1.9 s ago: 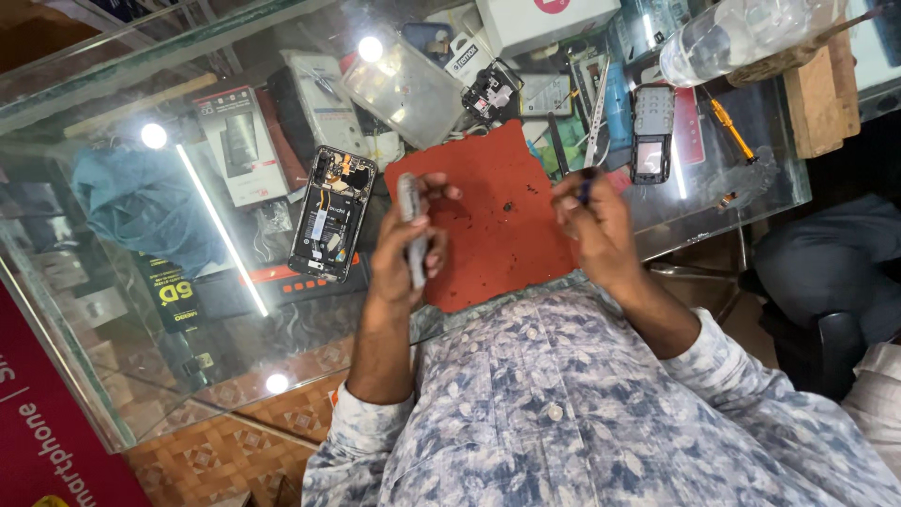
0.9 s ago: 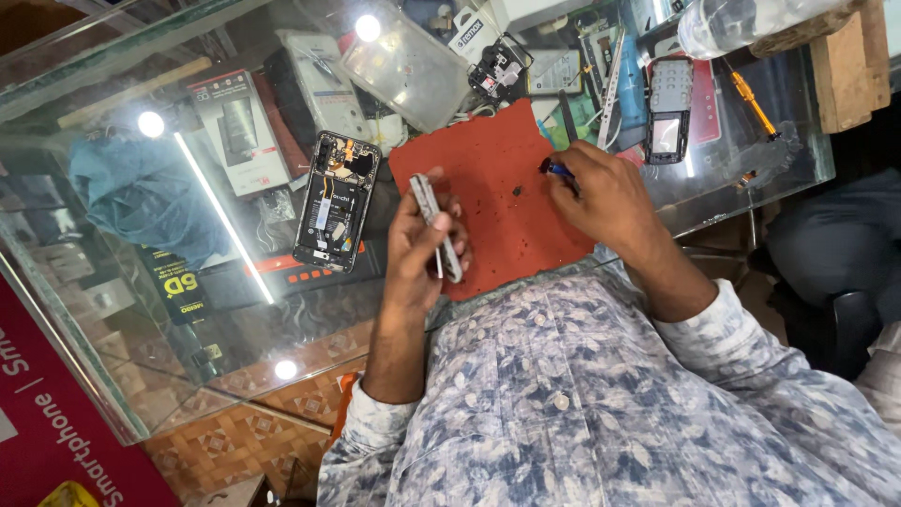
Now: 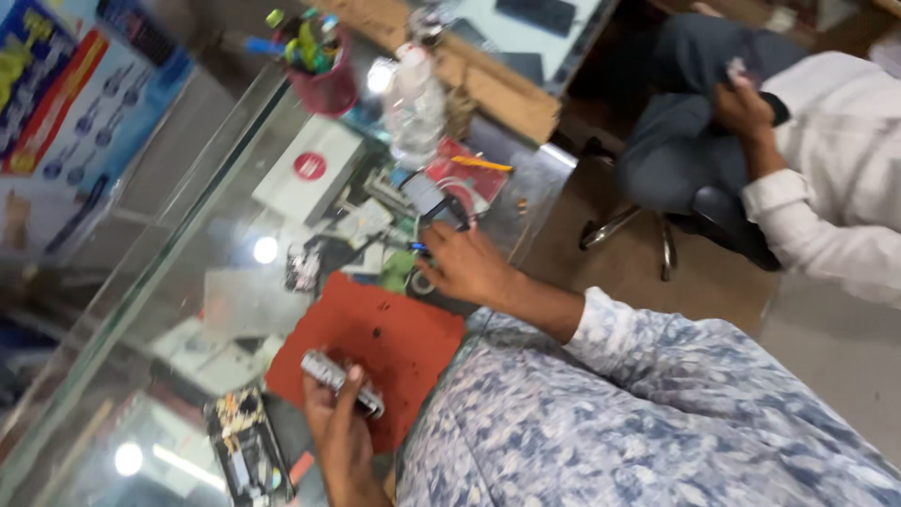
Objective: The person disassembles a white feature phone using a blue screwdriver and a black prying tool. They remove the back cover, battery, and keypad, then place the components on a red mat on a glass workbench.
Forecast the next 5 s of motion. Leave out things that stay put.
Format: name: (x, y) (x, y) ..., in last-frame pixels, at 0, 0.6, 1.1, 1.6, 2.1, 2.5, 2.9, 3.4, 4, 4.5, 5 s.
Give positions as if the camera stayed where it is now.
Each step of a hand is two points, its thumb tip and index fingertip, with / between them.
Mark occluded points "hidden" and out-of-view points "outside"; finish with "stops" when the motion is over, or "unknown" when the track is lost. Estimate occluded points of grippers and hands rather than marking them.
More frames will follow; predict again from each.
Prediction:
white feature phone: (342, 384) (354, 376) (360, 371) (364, 369) (373, 367) (384, 377) (377, 380) (367, 388) (361, 396) (353, 396) (314, 385)
blue screwdriver: (420, 249) (433, 237) (458, 233) stops
black tweezer-like prying tool: (409, 258) (409, 258) (409, 258) (423, 250) (434, 266) (476, 296) (485, 332) (487, 335) (470, 318) (452, 311) (442, 297)
left hand: (359, 372)/(328, 350) (377, 363)/(345, 349) (386, 361)/(346, 340) (392, 361)/(355, 342) (405, 364)/(367, 340) (420, 373)/(366, 339) (411, 375)/(361, 346) (402, 380)/(353, 354) (396, 391)/(347, 360) (388, 397)/(345, 354) (296, 429)/(284, 362)
right hand: (423, 262)/(430, 244) (439, 249)/(439, 225) (519, 245)/(511, 221) (422, 278)/(429, 262) (426, 281)/(423, 261) (430, 337)/(415, 290) (423, 372)/(417, 360) (416, 376)/(410, 367) (408, 374)/(406, 356) (399, 369)/(396, 354) (399, 353)/(389, 339)

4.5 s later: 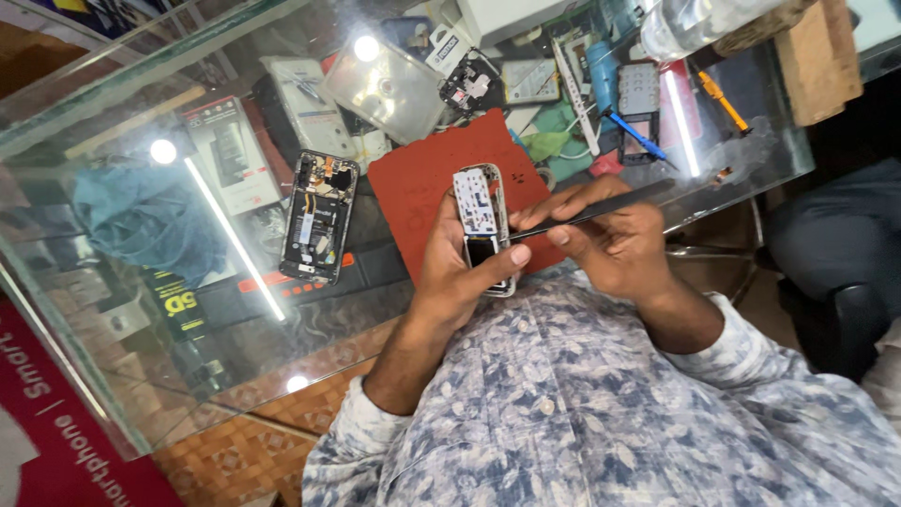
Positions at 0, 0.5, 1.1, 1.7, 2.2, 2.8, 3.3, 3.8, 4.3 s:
white feature phone: (484, 228) (463, 193) (515, 234) (499, 244) (497, 246) (497, 249) (501, 259) (503, 262) (503, 250)
black tweezer-like prying tool: (594, 211) (587, 191) (571, 174) (627, 211) (597, 266) (599, 249) (598, 188) (625, 182) (602, 220)
left hand: (524, 250)/(493, 183) (434, 222)/(439, 151) (526, 241)/(516, 192) (537, 240)/(509, 207) (535, 240)/(507, 208) (533, 241)/(506, 211) (537, 256)/(517, 212) (519, 253)/(521, 194) (529, 248)/(505, 193)
right hand: (554, 231)/(565, 214) (555, 216)/(548, 196) (545, 190)/(541, 179) (581, 223)/(618, 194) (552, 244)/(577, 239) (557, 238)/(586, 228) (572, 213)/(591, 184) (596, 203)/(621, 171) (567, 229)/(563, 207)

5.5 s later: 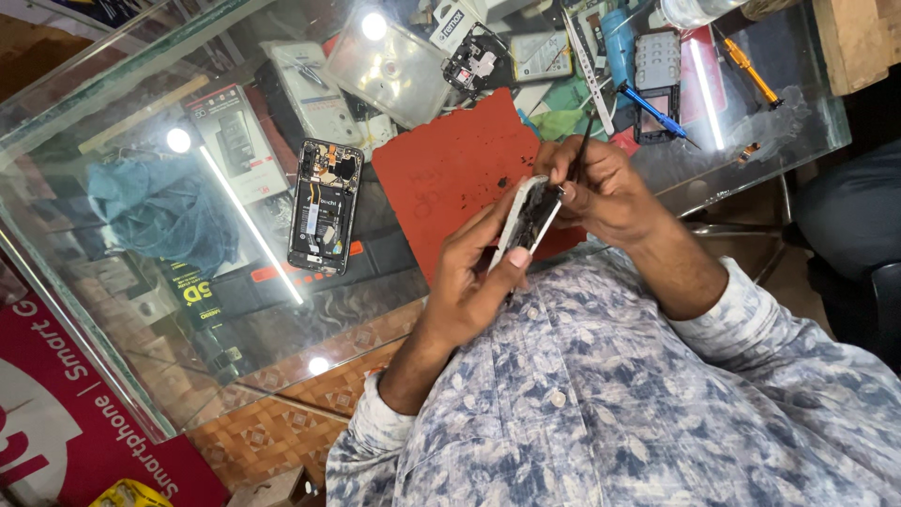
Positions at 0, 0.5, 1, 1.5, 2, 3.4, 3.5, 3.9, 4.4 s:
white feature phone: (525, 228) (528, 225) (530, 220) (539, 220) (538, 225) (560, 196) (562, 193) (565, 183) (561, 185)
black tweezer-like prying tool: (579, 152) (576, 143) (580, 141) (588, 137) (596, 143) (602, 147) (602, 149) (608, 161) (607, 159)
left hand: (522, 250)/(522, 183) (538, 254)/(510, 171) (534, 249)/(506, 166) (554, 271)/(506, 164) (543, 272)/(525, 166) (571, 230)/(551, 149) (571, 229)/(547, 146) (569, 222)/(551, 139) (562, 224)/(549, 143)
right hand: (568, 191)/(560, 181) (564, 175)/(548, 162) (562, 178)/(541, 159) (575, 177)/(545, 154) (572, 182)/(546, 160) (597, 161)/(568, 152) (602, 164)/(570, 154) (589, 188)/(575, 155) (589, 183)/(573, 155)

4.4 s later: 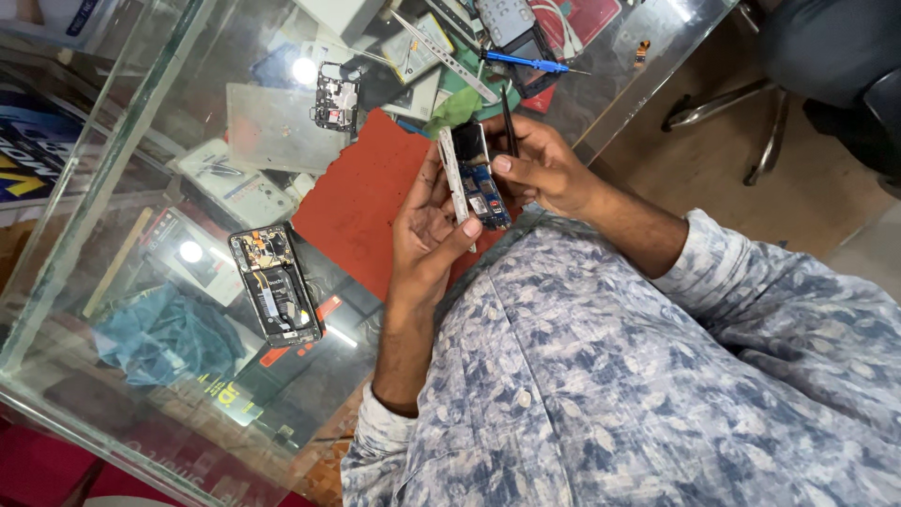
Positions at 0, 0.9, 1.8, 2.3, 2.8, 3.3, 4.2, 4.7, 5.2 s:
white feature phone: (472, 177) (452, 190) (452, 196) (449, 204) (452, 169) (452, 175) (492, 167) (569, 105) outside
black tweezer-like prying tool: (510, 130) (510, 139) (502, 156) (500, 165) (505, 142) (523, 147) (567, 135) (570, 109) (573, 85)
left hand: (478, 223)/(443, 141) (438, 226)/(452, 154) (460, 215)/(468, 183) (459, 226)/(453, 182) (449, 228)/(454, 188) (455, 228)/(456, 187) (485, 229)/(484, 177) (538, 222)/(553, 195) (521, 207)/(529, 161)
right hand: (500, 163)/(478, 138) (488, 181)/(469, 123) (463, 200)/(462, 136) (478, 214)/(475, 204) (476, 191)/(463, 170) (473, 175)/(478, 103) (517, 140)/(521, 124) (665, 104)/(645, 102) outside/(773, 6)

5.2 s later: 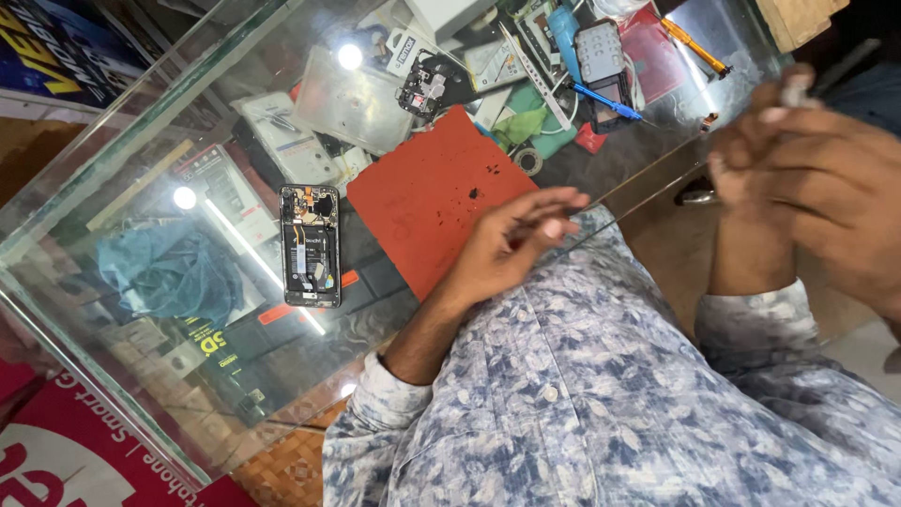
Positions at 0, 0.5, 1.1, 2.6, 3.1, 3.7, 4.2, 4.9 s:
black tweezer-like prying tool: (610, 133) (615, 119) (475, 134) stops
left hand: (556, 226)/(571, 187) (454, 191)/(451, 166) (465, 205)/(460, 175) (469, 207)/(453, 172) (466, 205)/(447, 165) (466, 205)/(447, 169) (463, 212)/(436, 160) (441, 215)/(425, 205)
right hand: (834, 112)/(802, 110) (630, 122)/(616, 109) (492, 173)/(486, 155) (478, 161)/(476, 152) (467, 175)/(466, 159) (467, 168)/(468, 163) (485, 164)/(475, 147) (570, 205)/(562, 198)

